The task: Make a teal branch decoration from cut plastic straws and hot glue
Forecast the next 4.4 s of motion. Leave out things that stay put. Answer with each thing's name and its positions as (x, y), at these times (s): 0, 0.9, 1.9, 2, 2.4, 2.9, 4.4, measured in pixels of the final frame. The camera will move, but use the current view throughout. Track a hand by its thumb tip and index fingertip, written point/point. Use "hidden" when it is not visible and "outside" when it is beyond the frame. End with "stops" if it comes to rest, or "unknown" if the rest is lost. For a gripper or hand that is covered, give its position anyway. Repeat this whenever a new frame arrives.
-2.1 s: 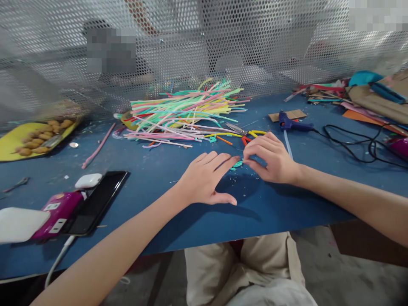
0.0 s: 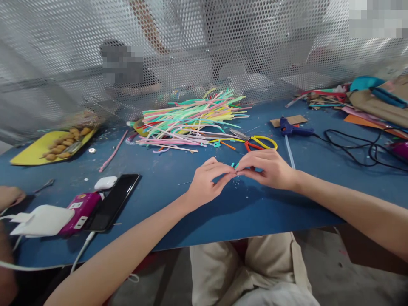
left hand: (235, 175)/(236, 176) (236, 177)/(238, 178) (235, 174)/(236, 175) (235, 174)/(236, 175) (234, 175)/(236, 174) (233, 173)/(234, 173) (228, 169)/(232, 168)

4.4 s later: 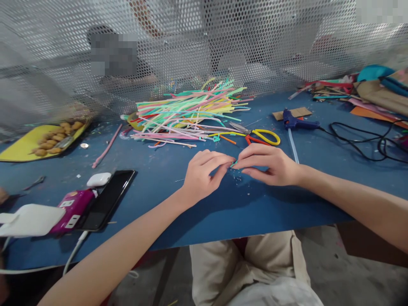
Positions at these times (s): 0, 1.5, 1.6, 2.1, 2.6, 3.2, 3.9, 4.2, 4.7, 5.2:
left hand: (229, 165)/(233, 163) (219, 157)/(221, 156) (219, 156)/(222, 156) (221, 161)/(215, 172) (234, 174)/(235, 172) (233, 167)/(225, 166) (235, 184)/(227, 166) (236, 184)/(227, 168) (236, 185)/(233, 171) (232, 174)/(234, 165)
right hand: (246, 172)/(237, 171) (245, 174)/(227, 162) (247, 165)/(233, 158) (248, 160)/(246, 158) (247, 160)/(242, 161) (237, 175)/(231, 170) (239, 177)/(240, 178) (241, 180)/(238, 178) (241, 184)/(240, 186) (247, 167)/(244, 171)

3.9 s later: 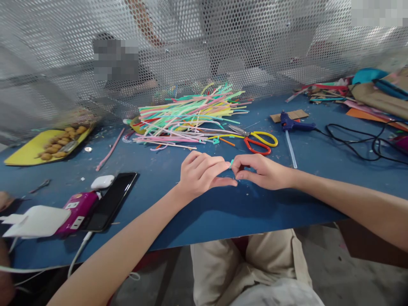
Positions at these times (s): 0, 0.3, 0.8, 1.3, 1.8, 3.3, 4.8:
left hand: (234, 184)/(226, 167) (234, 184)/(226, 169) (235, 185)/(231, 172) (231, 175)/(233, 166) (233, 177)/(231, 174) (234, 185)/(235, 172) (235, 186)/(236, 173)
right hand: (237, 177)/(238, 179) (239, 180)/(236, 178) (239, 184)/(239, 186) (244, 168)/(242, 171) (245, 160)/(241, 163) (241, 160)/(239, 160) (242, 166)/(241, 165)

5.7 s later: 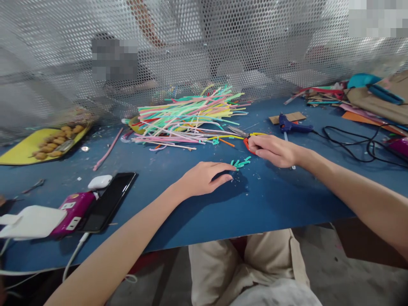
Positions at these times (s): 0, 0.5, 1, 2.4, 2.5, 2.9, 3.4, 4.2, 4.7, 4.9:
left hand: (231, 178)/(235, 172) (230, 167)/(228, 170) (235, 175)/(231, 174) (237, 187)/(234, 178) (238, 186)/(234, 177) (237, 184)/(232, 177) (238, 186)/(233, 176) stops
right hand: (255, 153)/(259, 155) (245, 174)/(247, 176) (238, 174)/(236, 174) (245, 182)/(246, 185) (246, 179)/(246, 183) (244, 186)/(242, 187) (242, 183)/(241, 187) stops

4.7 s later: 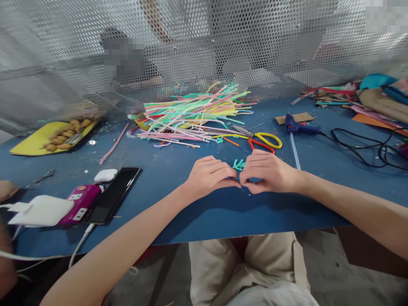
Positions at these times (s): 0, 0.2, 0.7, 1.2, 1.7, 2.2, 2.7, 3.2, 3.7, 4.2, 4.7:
left hand: (242, 188)/(235, 177) (241, 187)/(235, 177) (241, 185)/(234, 176) (240, 187)/(234, 175) (240, 185)/(234, 174) (239, 187)/(233, 175) (239, 186)/(233, 175) (241, 190)/(233, 176) (236, 180)/(235, 179) (236, 175)/(235, 173) (232, 168)/(235, 164)
right hand: (245, 181)/(244, 185) (244, 181)/(245, 184) (243, 174)/(245, 176) (244, 183)/(242, 185) (242, 181)/(243, 185) (244, 174)/(245, 176) (242, 182)/(243, 184) (244, 174)/(246, 175) (244, 189)/(243, 185) (249, 175)/(238, 176) (252, 159)/(242, 153)

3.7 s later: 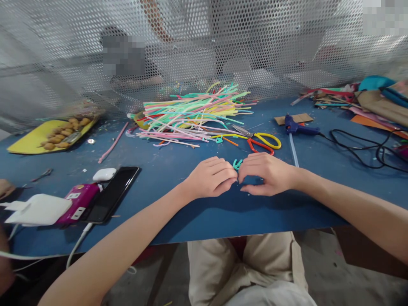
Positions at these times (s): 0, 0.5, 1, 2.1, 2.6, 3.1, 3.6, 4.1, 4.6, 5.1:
teal straw branch decoration: (238, 165) (238, 165) (241, 165) (240, 166) (242, 154) (241, 145) (237, 158) (235, 161) (235, 156) (235, 156)
left hand: (235, 180)/(234, 179) (235, 175)/(234, 173) (232, 168)/(234, 164) (229, 160)/(216, 162) (231, 173)/(215, 178) (231, 170)/(226, 166) (223, 167)/(220, 162) (228, 167)/(227, 180) stops
right hand: (243, 189)/(242, 186) (248, 175)/(237, 176) (252, 159)/(242, 153) (250, 164)/(251, 161) (255, 152)/(255, 153) (256, 146)/(257, 148) (253, 155)/(255, 158) (252, 158)/(251, 155) (242, 160)/(239, 158) (241, 165)/(242, 163)

